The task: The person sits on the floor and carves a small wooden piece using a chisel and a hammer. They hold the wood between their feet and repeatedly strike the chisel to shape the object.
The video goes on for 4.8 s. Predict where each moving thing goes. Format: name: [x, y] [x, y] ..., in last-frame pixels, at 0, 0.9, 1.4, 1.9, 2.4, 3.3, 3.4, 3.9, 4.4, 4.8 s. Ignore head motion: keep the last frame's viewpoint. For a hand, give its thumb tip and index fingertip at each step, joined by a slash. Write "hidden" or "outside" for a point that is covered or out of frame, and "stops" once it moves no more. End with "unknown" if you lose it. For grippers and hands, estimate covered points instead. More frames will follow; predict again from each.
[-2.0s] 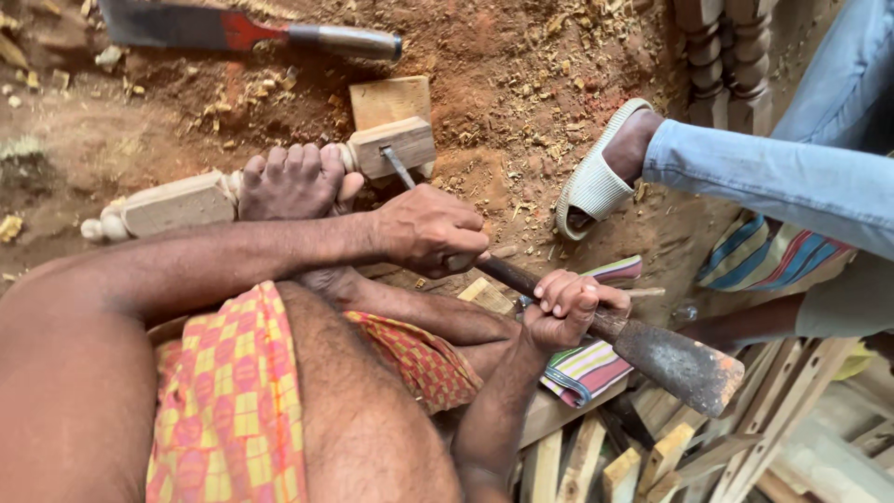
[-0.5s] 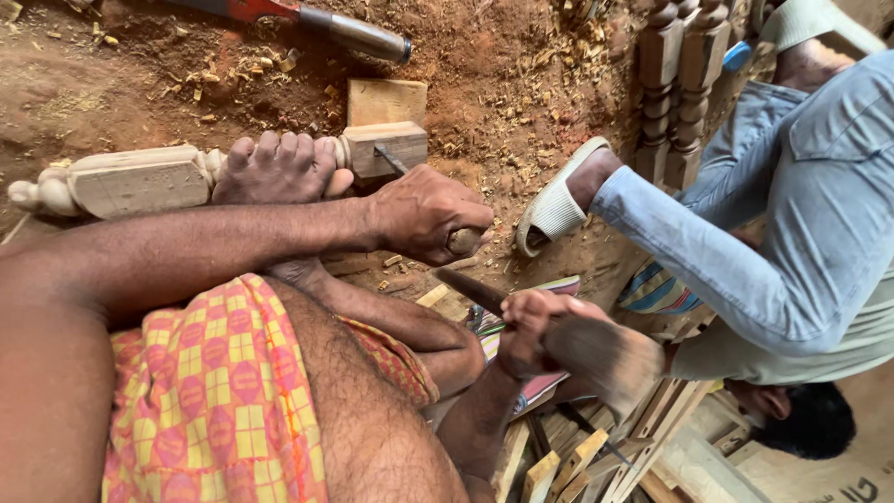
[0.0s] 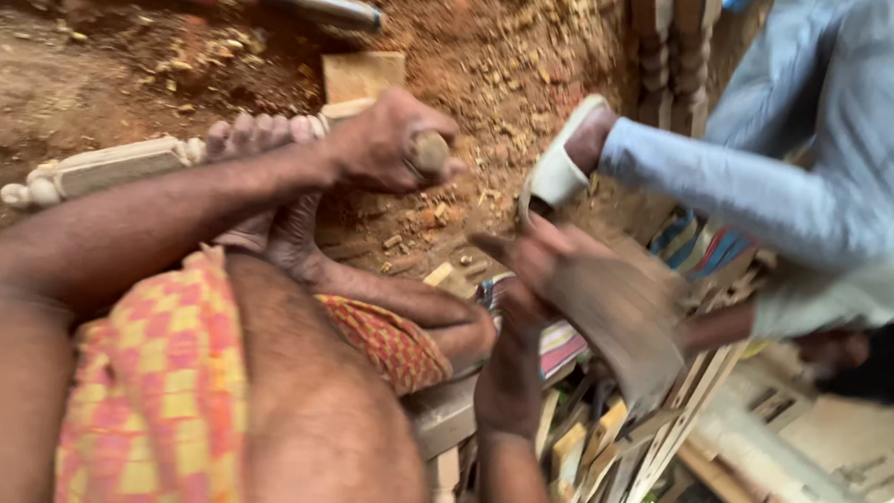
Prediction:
narrow chisel with wooden handle: [425, 151] [366, 66] [358, 97] [406, 122] [352, 78] [439, 98] [439, 109] [451, 147] [467, 146] [490, 131]
iron adze hammer with dark handle: [580, 293] [536, 351] [544, 355] [577, 279] [519, 298] [548, 358] [548, 358] [580, 288] [614, 258] [665, 279]
left hand: [456, 171]/[431, 165] [421, 69]/[386, 86] [400, 67]/[361, 96] [447, 139]/[419, 137] [428, 116]/[396, 97] [477, 143]/[444, 126] [477, 153]/[444, 133] [465, 179]/[448, 164] [473, 175]/[462, 158] [483, 160]/[463, 154]
right hand: [513, 233]/[550, 219] [527, 322]/[539, 322] [537, 326]/[551, 331] [498, 239]/[524, 228] [485, 252]/[510, 258] [536, 327]/[549, 334] [536, 327]/[548, 333] [537, 249]/[543, 236] [530, 229]/[542, 235] [612, 233]/[602, 248]

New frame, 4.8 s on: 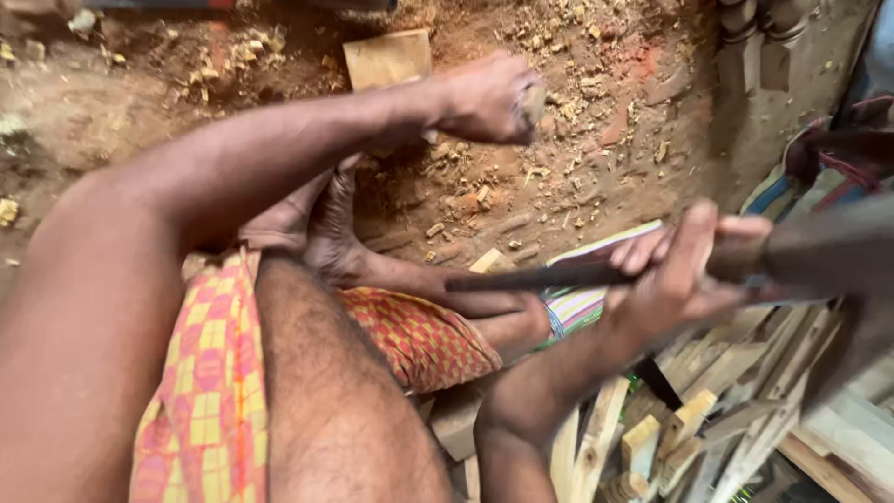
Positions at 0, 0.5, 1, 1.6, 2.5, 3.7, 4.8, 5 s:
narrow chisel with wooden handle: [528, 102] [535, 72] [528, 83] [473, 55] [487, 146] [532, 86] [306, 41] [305, 31]
iron adze hammer with dark handle: [747, 260] [661, 201] [592, 317] [591, 319] [619, 289] [653, 262] [600, 317] [607, 308]
left hand: [523, 135]/[499, 130] [551, 96]/[528, 96] [541, 97]/[521, 113] [514, 95]/[482, 84] [505, 163]/[480, 147] [542, 122]/[529, 110] [370, 112]/[354, 87] [395, 82]/[380, 64]
right hand: [676, 207]/[664, 225] [560, 215]/[594, 205] [572, 265]/[588, 273] [581, 275]/[590, 278] [600, 239]/[614, 236] [569, 231]/[602, 233] [590, 272]/[597, 282] [597, 265]/[606, 276]

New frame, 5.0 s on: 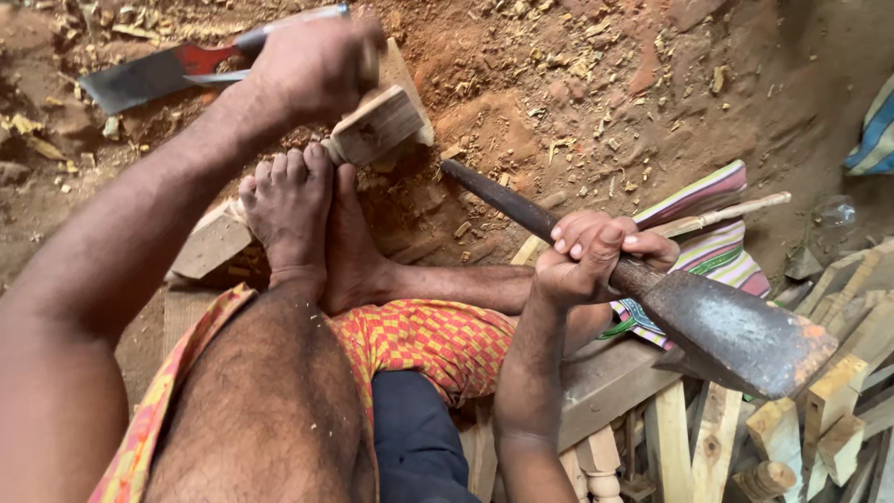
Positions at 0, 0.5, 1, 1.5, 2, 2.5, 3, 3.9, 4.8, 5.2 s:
narrow chisel with wooden handle: [279, 73] [395, 94] [394, 87] [413, 96] [358, 94] [456, 120] [452, 135] [429, 128] [424, 126] [411, 87]
iron adze hammer with dark handle: [643, 279] [641, 285] [647, 275] [649, 276] [648, 280] [647, 280] [644, 272] [610, 225] [581, 198] [602, 262]
left hand: [375, 94]/[358, 81] [435, 132]/[395, 114] [451, 113]/[410, 111] [466, 126]/[422, 117] [444, 49]/[406, 78] [493, 149]/[449, 134] [468, 160]/[446, 153] [455, 156]/[433, 148] [442, 151]/[443, 142] [451, 129]/[425, 128]
right hand: [619, 232]/[636, 243] [620, 233]/[636, 243] [631, 229]/[644, 236] [632, 230]/[647, 236] [627, 226]/[641, 237] [628, 226]/[644, 237] [604, 223]/[623, 222] [511, 208]/[549, 188] [511, 195]/[508, 180] [568, 219]/[591, 219]

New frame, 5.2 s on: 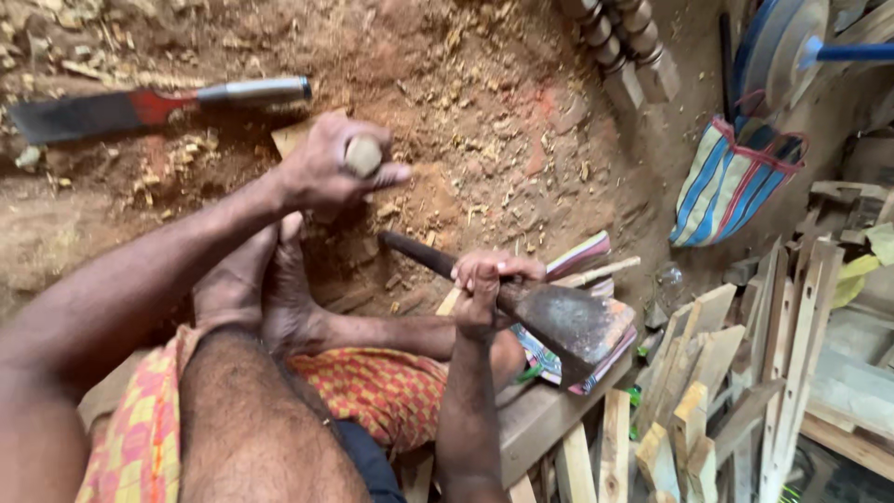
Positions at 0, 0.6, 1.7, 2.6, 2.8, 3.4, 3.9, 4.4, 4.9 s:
narrow chisel with wooden handle: [362, 155] [329, 120] [354, 158] [375, 149] [380, 148] [301, 181] [260, 155] [237, 141] [291, 145]
iron adze hammer with dark handle: [520, 300] [533, 321] [539, 291] [418, 234] [475, 290] [511, 316] [516, 325] [496, 289] [514, 296]
left hand: [395, 191]/[372, 189] [386, 145]/[354, 141] [394, 177]/[361, 177] [352, 215]/[367, 188] [382, 193]/[404, 171] [365, 219]/[331, 187] [297, 157]/[278, 135] [305, 172]/[296, 172] [317, 164]/[318, 156]
right hand: [493, 266]/[510, 267] [502, 290]/[516, 287] [502, 258]/[522, 256] [396, 236]/[417, 225] [430, 256]/[456, 251] [482, 272]/[500, 281] [487, 285]/[504, 293] [464, 247]/[485, 257] [487, 255]/[506, 263]

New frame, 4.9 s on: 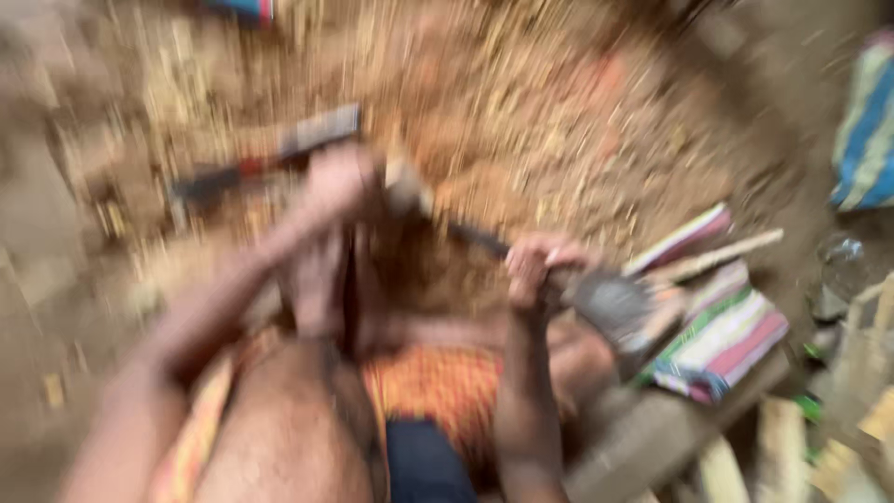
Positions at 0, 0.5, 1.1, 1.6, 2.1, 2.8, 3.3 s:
narrow chisel with wooden handle: [348, 174] [394, 165] [400, 170] [415, 207] [442, 184] [417, 178] [398, 173]
iron adze hammer with dark handle: [576, 286] [596, 299] [602, 310] [578, 281] [667, 224] [604, 272] [603, 283]
left hand: [381, 187]/[380, 180] [449, 181]/[413, 180] [448, 188]/[417, 185] [427, 218]/[424, 202] [457, 199]/[450, 183] [487, 151]/[461, 161] [435, 182]/[414, 189]
right hand: [538, 246]/[563, 252] [555, 261]/[587, 266] [559, 271]/[589, 275] [512, 246]/[532, 241] [522, 220]/[524, 195] [551, 230]/[580, 236] [561, 241]/[590, 248]

